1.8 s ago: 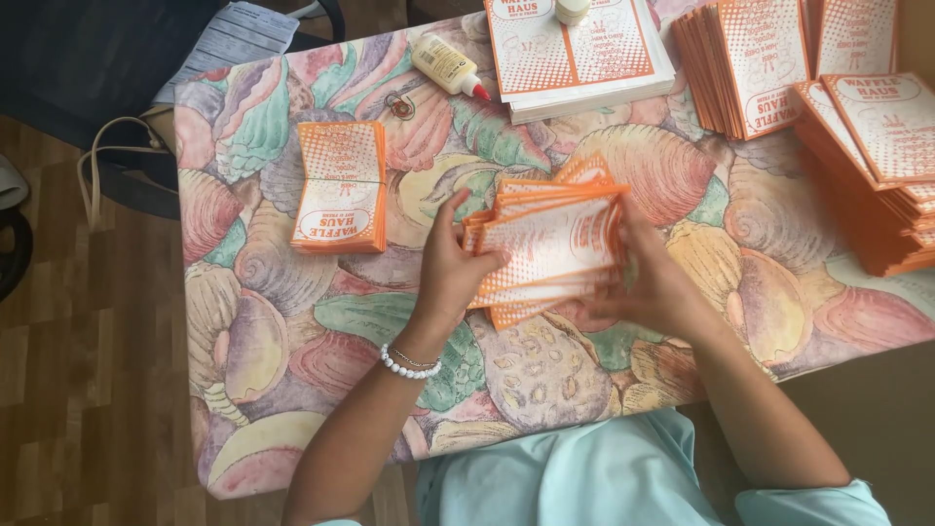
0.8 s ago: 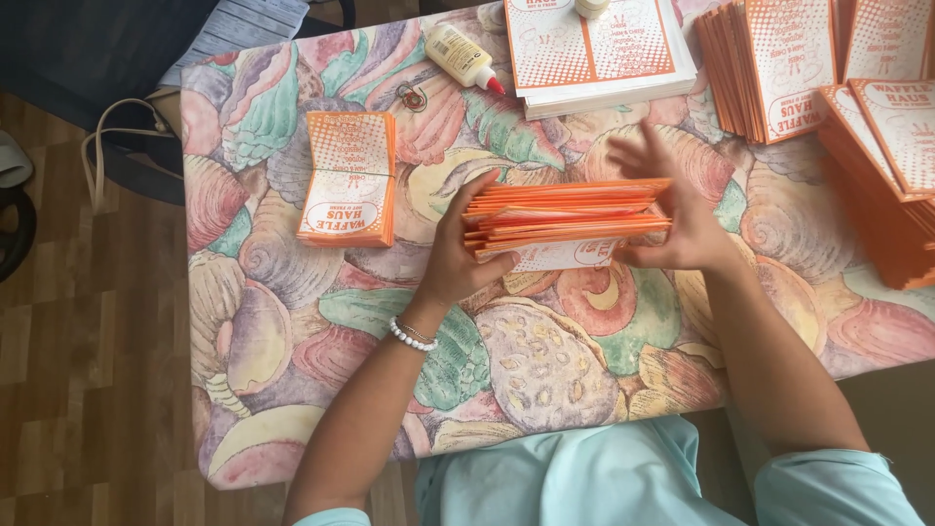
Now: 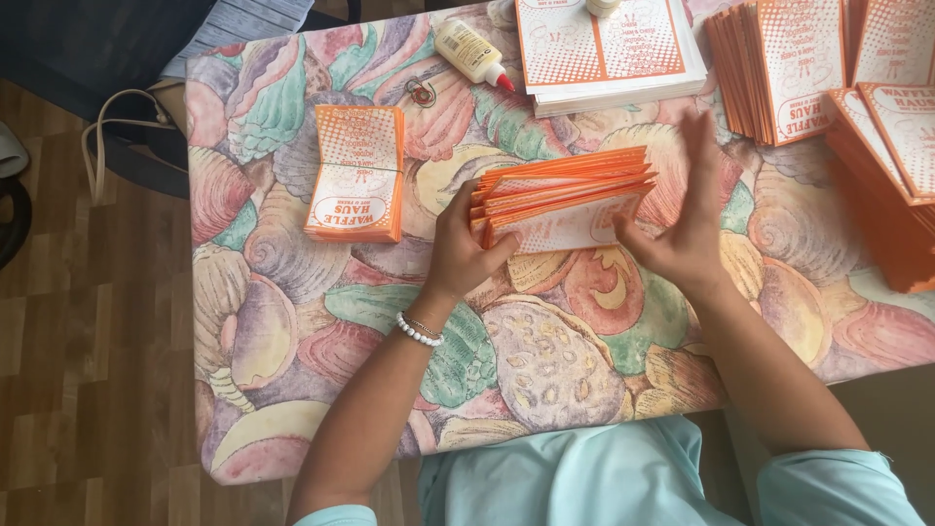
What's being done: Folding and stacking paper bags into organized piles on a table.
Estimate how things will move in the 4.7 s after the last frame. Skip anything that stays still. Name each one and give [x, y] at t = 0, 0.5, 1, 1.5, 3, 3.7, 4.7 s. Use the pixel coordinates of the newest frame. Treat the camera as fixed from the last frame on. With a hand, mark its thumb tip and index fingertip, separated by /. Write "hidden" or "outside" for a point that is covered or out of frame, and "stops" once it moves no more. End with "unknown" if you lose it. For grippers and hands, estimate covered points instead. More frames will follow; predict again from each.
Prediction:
stack of orange and white paper bags: [562, 197] [545, 203] [569, 204] [563, 192] [560, 177] stops
left hand: [519, 239]/[507, 191] [517, 247]/[503, 194] [530, 245]/[505, 188] [533, 242]/[511, 192] [522, 225]/[536, 116] [526, 225]/[541, 106] [541, 192]/[537, 146]
right hand: [608, 208]/[706, 110] [511, 276]/[502, 185] [696, 189]/[648, 124] [510, 275]/[490, 209] [590, 237]/[549, 117] [546, 248]/[549, 127] [565, 191]/[558, 145]

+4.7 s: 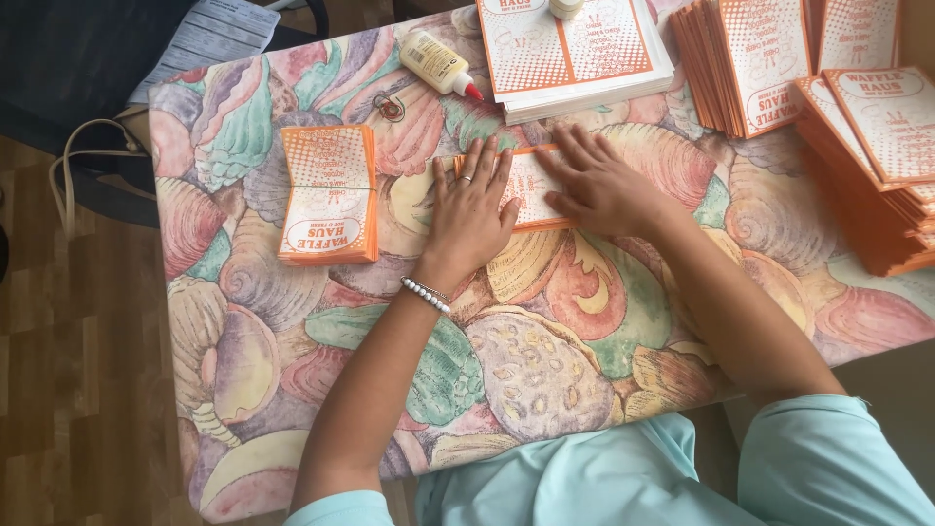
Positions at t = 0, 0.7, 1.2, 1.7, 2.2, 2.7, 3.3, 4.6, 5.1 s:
folded Waffle Haus paper bag: hidden hidden hidden hidden [753, 62] [580, 306] [534, 289] [516, 268] [516, 268]
folded Waffle Haus paper bag: hidden hidden hidden hidden hidden hidden hidden [539, 259] [554, 298]
left hand: [516, 200]/[509, 154] [515, 206]/[499, 154] [516, 207]/[510, 154] [525, 206]/[513, 159] [520, 201]/[517, 180] [514, 312]/[530, 260] [462, 252]/[465, 258] [455, 261]/[452, 257] [338, 226]/[333, 227]
right hand: [539, 198]/[530, 152] [539, 245]/[520, 205] [522, 208]/[520, 151] [714, 118]/[744, 86] [782, 76]/[777, 92] [603, 258]/[609, 245] [579, 261]/[588, 187] [588, 236]/[603, 227] [625, 249]/[584, 260]

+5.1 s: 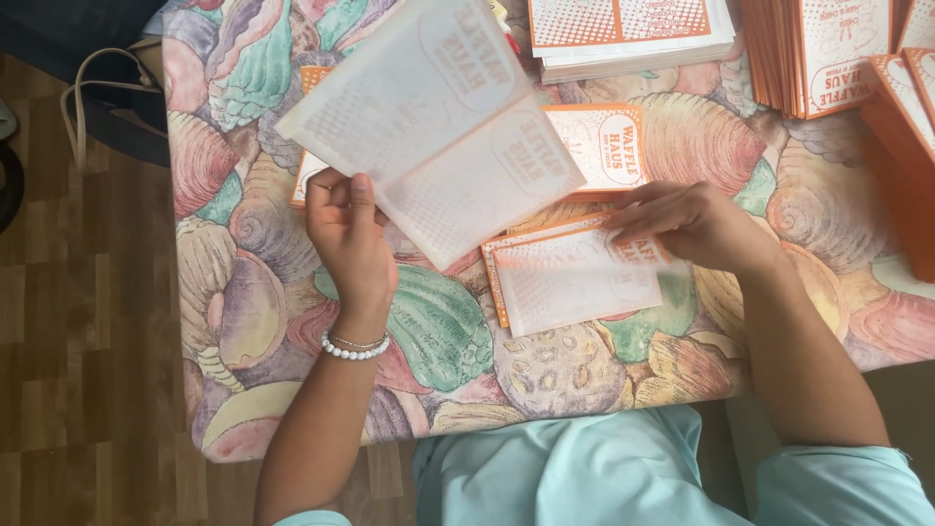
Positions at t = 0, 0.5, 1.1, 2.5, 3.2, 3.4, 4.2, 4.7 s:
folded Waffle Haus paper bag: [435, 134] [577, 299] [575, 309] [575, 309] [575, 309] hidden hidden hidden
folded Waffle Haus paper bag: hidden hidden hidden [475, 200] [560, 315] [560, 309] hidden hidden
folded Waffle Haus paper bag: hidden hidden [818, 39] [617, 216] [794, 114] [681, 195] [568, 308] hidden
folded Waffle Haus paper bag: hidden hidden hidden hidden hidden hidden [790, 273] [584, 310]
left hand: [359, 178]/[353, 177] [510, 273]/[515, 287] [559, 323]/[577, 277] [439, 175]/[429, 185] [486, 261]/[517, 274] [481, 252]/[514, 217] [491, 269]/[509, 275] [557, 395]/[603, 286]
right hand: [660, 230]/[614, 238] [780, 105]/[819, 64] [803, 97]/[804, 80] [674, 205]/[675, 179] [813, 166]/[816, 128] [729, 203]/[714, 171] outside/[801, 223] [679, 292]/[622, 227]

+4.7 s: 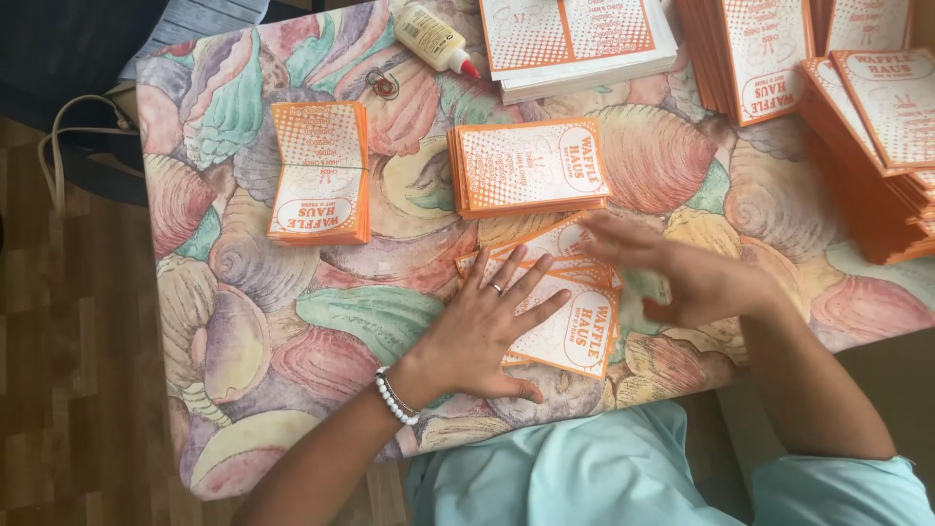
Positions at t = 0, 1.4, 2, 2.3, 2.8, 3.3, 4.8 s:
folded Waffle Haus paper bag: hidden hidden [438, 219] [515, 291] [532, 334] hidden hidden
folded Waffle Haus paper bag: hidden [550, 254] [590, 185] [782, 102] [573, 221] [526, 293] hidden
folded Waffle Haus paper bag: hidden hidden hidden hidden hidden [767, 164] [526, 295]
left hand: [537, 403]/[569, 294] [490, 224]/[490, 225] [407, 198]/[400, 186] [448, 250]/[470, 242] [456, 260]/[468, 197] [457, 257]/[481, 256] [504, 231]/[481, 163]
right hand: [644, 294]/[582, 236] [644, 248]/[616, 132] [654, 173]/[659, 149] [807, 110]/[802, 100] [647, 196]/[633, 177] [804, 176]/[794, 134] [665, 171]/[699, 143]

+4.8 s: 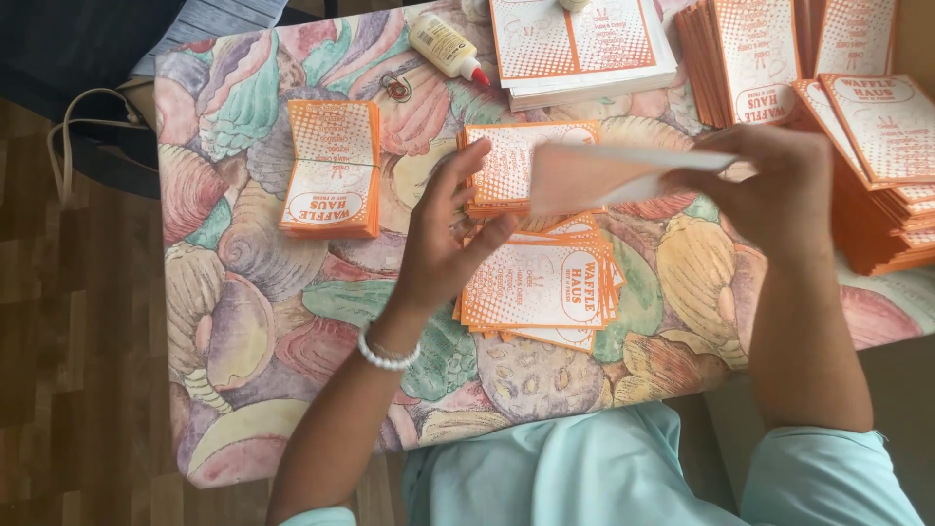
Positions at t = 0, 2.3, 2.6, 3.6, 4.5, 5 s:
folded Waffle Haus paper bag: [621, 175] [597, 240] [544, 273] [535, 292] hidden hidden
folded Waffle Haus paper bag: hidden hidden hidden hidden [527, 238] [567, 264]
folded Waffle Haus paper bag: hidden hidden hidden [565, 235] [584, 242] [593, 245]
left hand: [516, 222]/[496, 159] [432, 237]/[465, 244] [509, 256]/[530, 248] [518, 225]/[515, 201] [453, 223]/[457, 220] [496, 243]/[499, 201]
right hand: [666, 178]/[698, 153] [685, 237]/[635, 220] [653, 236]/[622, 180] [625, 232]/[634, 204] unknown

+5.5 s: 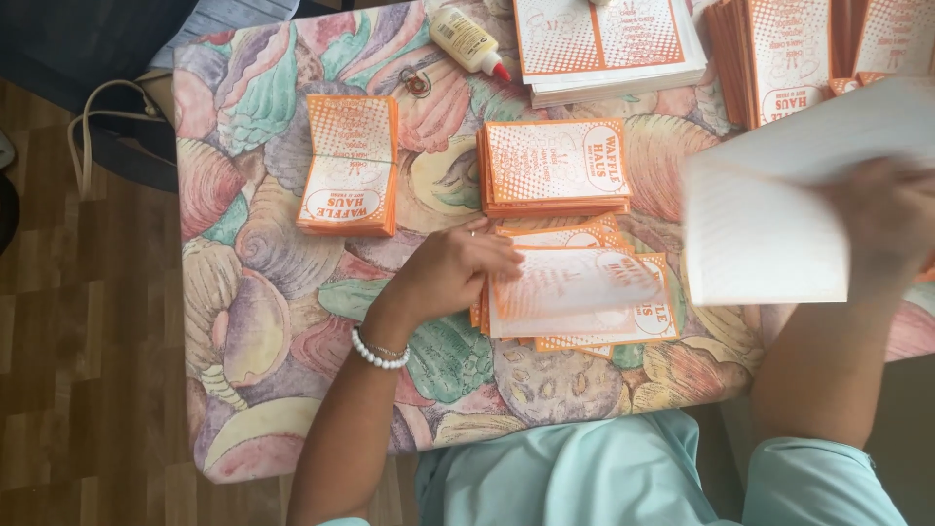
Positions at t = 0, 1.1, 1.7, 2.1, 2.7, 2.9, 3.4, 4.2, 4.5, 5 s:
folded Waffle Haus paper bag: [570, 292] [597, 312] hidden hidden hidden hidden hidden hidden hidden hidden
folded Waffle Haus paper bag: hidden hidden hidden hidden hidden hidden [538, 214] [563, 316] [563, 316] hidden
folded Waffle Haus paper bag: hidden [775, 61] [597, 261] [577, 256] [580, 227] [581, 231] [803, 152] [566, 227] [577, 219] [560, 272]
left hand: [479, 263]/[523, 269] [559, 272]/[560, 257] [533, 279]/[546, 234] [512, 229]/[509, 246] [508, 216]/[512, 214] [504, 224]/[508, 220] [456, 201]/[459, 192] [480, 208]/[480, 203] [479, 211]/[479, 202] [378, 180]/[382, 178]

